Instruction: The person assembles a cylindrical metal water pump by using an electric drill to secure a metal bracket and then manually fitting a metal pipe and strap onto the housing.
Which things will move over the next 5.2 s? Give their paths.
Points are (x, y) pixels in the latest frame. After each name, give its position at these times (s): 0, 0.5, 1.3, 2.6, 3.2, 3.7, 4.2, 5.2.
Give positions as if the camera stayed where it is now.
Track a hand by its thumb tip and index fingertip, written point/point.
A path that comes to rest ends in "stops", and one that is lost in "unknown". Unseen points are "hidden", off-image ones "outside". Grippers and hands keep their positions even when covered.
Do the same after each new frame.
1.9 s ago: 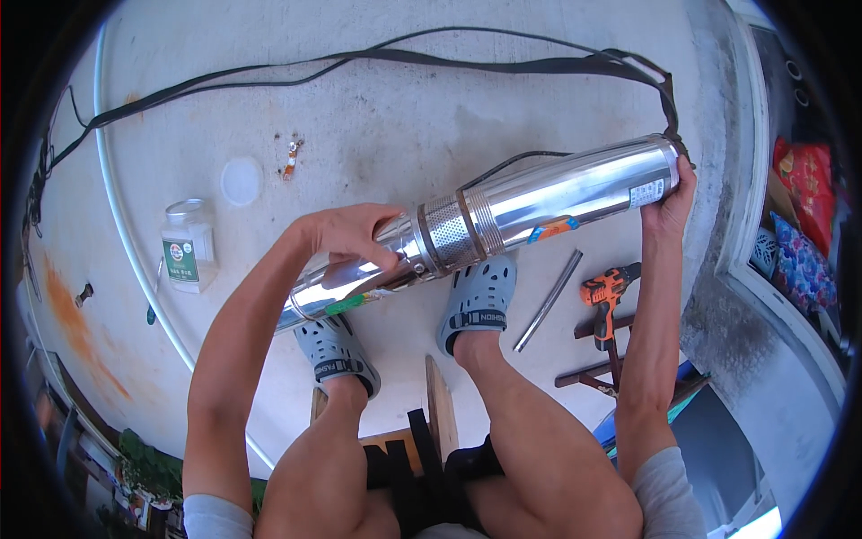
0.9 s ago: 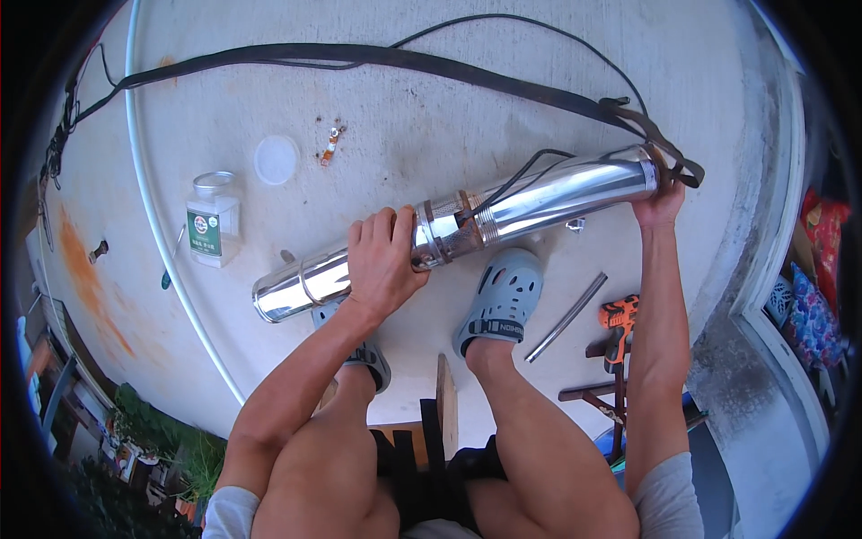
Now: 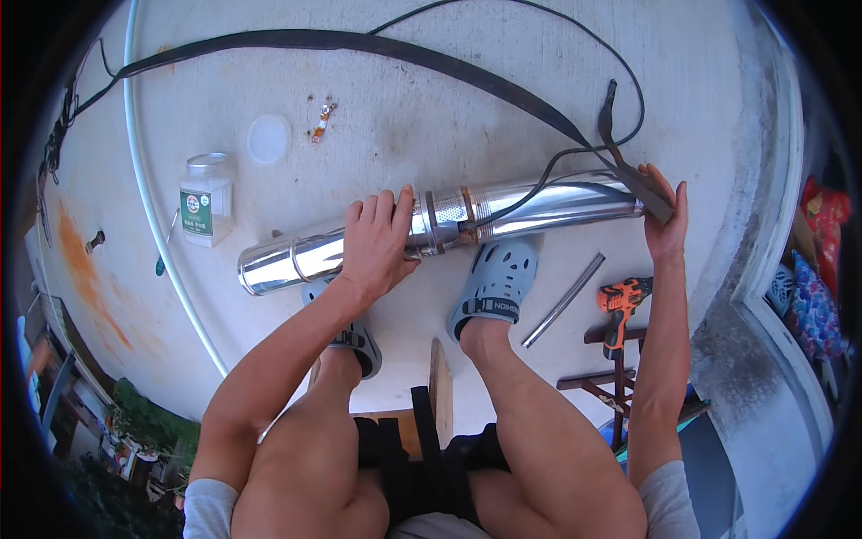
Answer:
stainless steel cylindrical water pump: (455, 218) (449, 216) (461, 191) (437, 191) (476, 186) (478, 185) (481, 182) (488, 175)
long flat black strap: (364, 42) (364, 42) (407, 50) (450, 34) (450, 34) (458, 20) (456, 15) (350, 33)
thin black power cable: (519, 3) (519, 3) (519, 3) outside (552, 40) (545, 42) (479, 7) (479, 7)
left hand: (410, 260)/(407, 193) (408, 246)/(406, 200) (393, 237)/(387, 183) (384, 246)/(379, 178) (435, 226)/(475, 173) (451, 226)/(488, 181) (466, 219)/(479, 174) (460, 196)/(478, 164)
right hand: (680, 182)/(648, 165) (646, 168)/(640, 157) (630, 129)/(636, 119) (661, 104)/(662, 100) (604, 198)/(642, 167) (667, 142)/(665, 136) (681, 120)/(694, 104) (604, 222)/(617, 230)

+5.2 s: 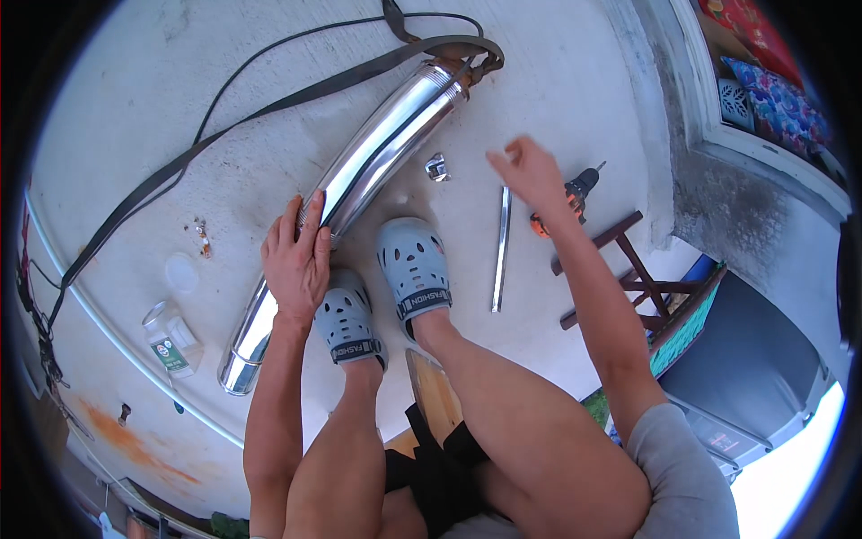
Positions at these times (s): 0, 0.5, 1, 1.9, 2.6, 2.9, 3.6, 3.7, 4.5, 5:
stainless steel cylindrical water pump: (337, 197) (339, 202) (324, 217) (316, 227) (313, 226) (317, 225) (309, 229) (309, 230) (314, 217) (327, 208)
long narrow metal cable guard: (502, 249) (497, 243) (479, 176) (382, 163) (382, 161) (384, 160) (356, 170) (358, 172) (356, 180) (354, 168)
left hand: (326, 229)/(322, 194) (330, 227)/(317, 190) (334, 230)/(299, 194) (331, 252)/(298, 195) (330, 250)/(305, 213) (331, 249)/(306, 214) (328, 238)/(316, 220) (327, 241)/(316, 221) (326, 253)/(281, 211) (326, 251)/(291, 209)
right hand: (487, 157)/(512, 154) (494, 217)/(511, 207) (525, 101)/(512, 83) (451, 109)/(456, 100) (451, 104)/(456, 97) (451, 107)/(457, 99) (446, 162)/(456, 141) (413, 178)/(403, 151) (379, 187)/(361, 176) (352, 183)/(336, 172)

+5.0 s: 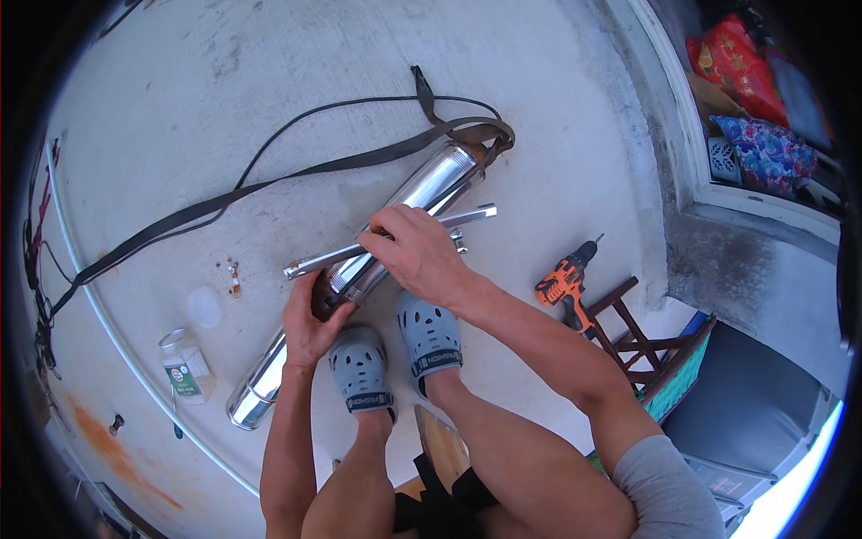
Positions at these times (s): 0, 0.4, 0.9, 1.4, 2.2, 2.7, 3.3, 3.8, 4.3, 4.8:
long narrow metal cable guard: (391, 240) (391, 204) (435, 223) (420, 229) (409, 222) (414, 240) (403, 228) (399, 229) stops
left hand: (350, 308)/(320, 266) (352, 305)/(325, 265) (354, 306)/(329, 264) (356, 306)/(334, 266) (355, 299)/(343, 287) (349, 306)/(340, 298) (342, 304)/(333, 294) stops
right hand: (382, 251)/(370, 239) (391, 221)/(394, 201) (470, 188)/(471, 191) (434, 213)/(438, 207) (425, 207)/(427, 209) (459, 197)/(455, 209) (451, 175)/(458, 185) (451, 172)/(471, 172) (445, 173)/(468, 169) (437, 171)/(465, 160)

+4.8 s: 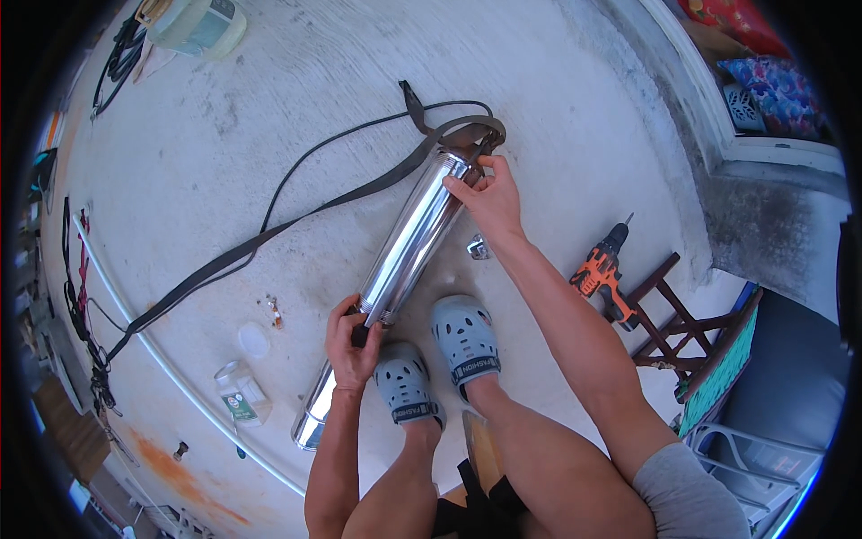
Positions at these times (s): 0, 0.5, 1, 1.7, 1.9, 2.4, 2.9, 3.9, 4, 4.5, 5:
long narrow metal cable guard: (416, 241) (414, 240) (418, 246) (415, 246) (434, 232) (430, 233) (417, 238) (416, 247) (416, 246) (416, 242) (408, 239)
small rusty metal bracket: (275, 313) (275, 313) (275, 313) (275, 313) (275, 313) (285, 314) (338, 247) (439, 190) (439, 189) (447, 190) (443, 184)
left hand: (377, 325)/(364, 319) (377, 324)/(361, 311) (380, 334)/(350, 295) (379, 329)/(341, 295) (347, 323)/(329, 309) (291, 319)/(286, 320) (340, 250)/(340, 250) (425, 195)/(427, 180) (424, 192)/(427, 179) stops
right hand: (446, 183)/(474, 166) (445, 176)/(475, 162) (449, 168)/(483, 153) (452, 167)/(484, 152) (458, 163)/(490, 149) (455, 166)/(485, 153) (441, 171)/(472, 156) (436, 183)/(467, 169) (438, 183)/(468, 170) (441, 178)/(466, 170) (451, 174)/(461, 164)

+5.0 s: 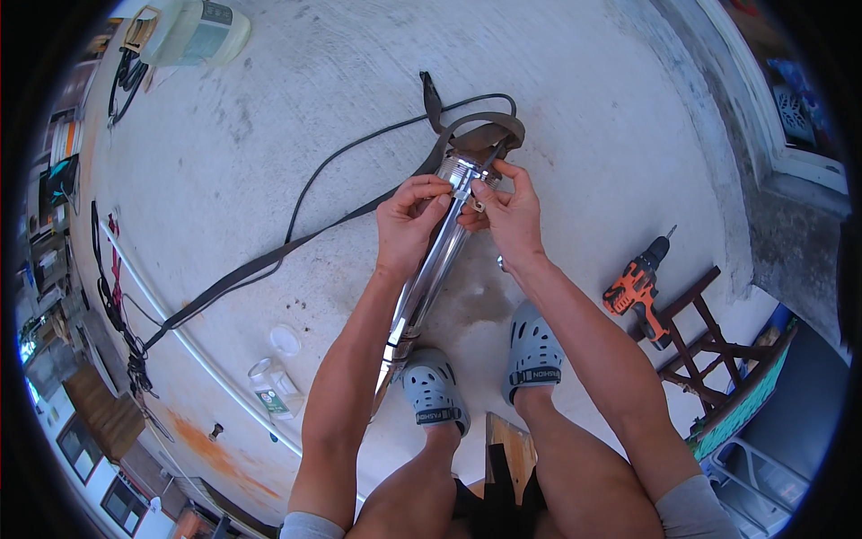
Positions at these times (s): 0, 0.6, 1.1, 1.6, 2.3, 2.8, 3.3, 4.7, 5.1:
long narrow metal cable guard: (432, 252) (435, 250) (438, 250) (429, 251) (436, 260) (437, 258) (445, 246) (455, 235) (455, 236)
small rusty metal bracket: (467, 197) (465, 186) (462, 184) (463, 181) (464, 180) (461, 178) (463, 173) (471, 162) (471, 162)
left hand: (446, 199)/(450, 190) (451, 188)/(455, 182) (448, 184)/(452, 175) (441, 203)/(455, 175) (447, 201)/(472, 173) (455, 205)/(471, 168) (397, 334)/(382, 283) (408, 333)/(385, 300) (401, 334)/(384, 298)
right hand: (477, 182)/(490, 168) (475, 189)/(489, 166) (471, 188)/(488, 166) (473, 187)/(489, 166) (479, 179)/(500, 158) (480, 174)/(501, 155) (480, 174)/(503, 155) (494, 160)/(512, 144) (493, 159)/(511, 143)

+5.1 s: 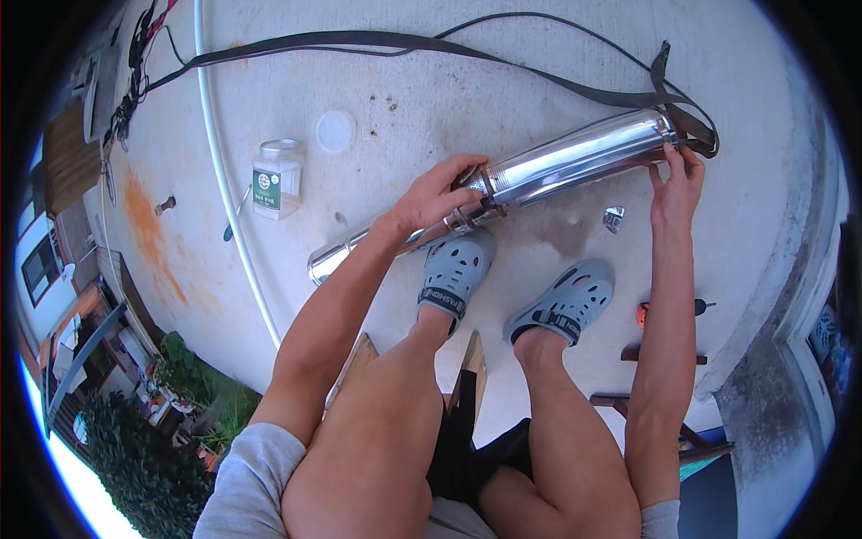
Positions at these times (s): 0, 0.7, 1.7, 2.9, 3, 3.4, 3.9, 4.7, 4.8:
stainless steel cylindrical water pump: (496, 186) (501, 184) (514, 177) (552, 155) stops
small rusty metal bracket: (665, 132) (665, 135) (649, 137) stops
left hand: (485, 203)/(482, 160) (491, 215)/(497, 187) (486, 208)/(480, 189) (621, 154)/(647, 136) (621, 155)/(649, 137) (624, 153)/(645, 135) stops
right hand: (667, 144)/(681, 147) (666, 145)/(679, 146) (649, 145)/(661, 145) (640, 143)/(656, 143) (643, 144)/(657, 146) (646, 142)/(656, 143) (649, 145)/(662, 143) (646, 146)/(659, 150) (646, 146)/(658, 149)

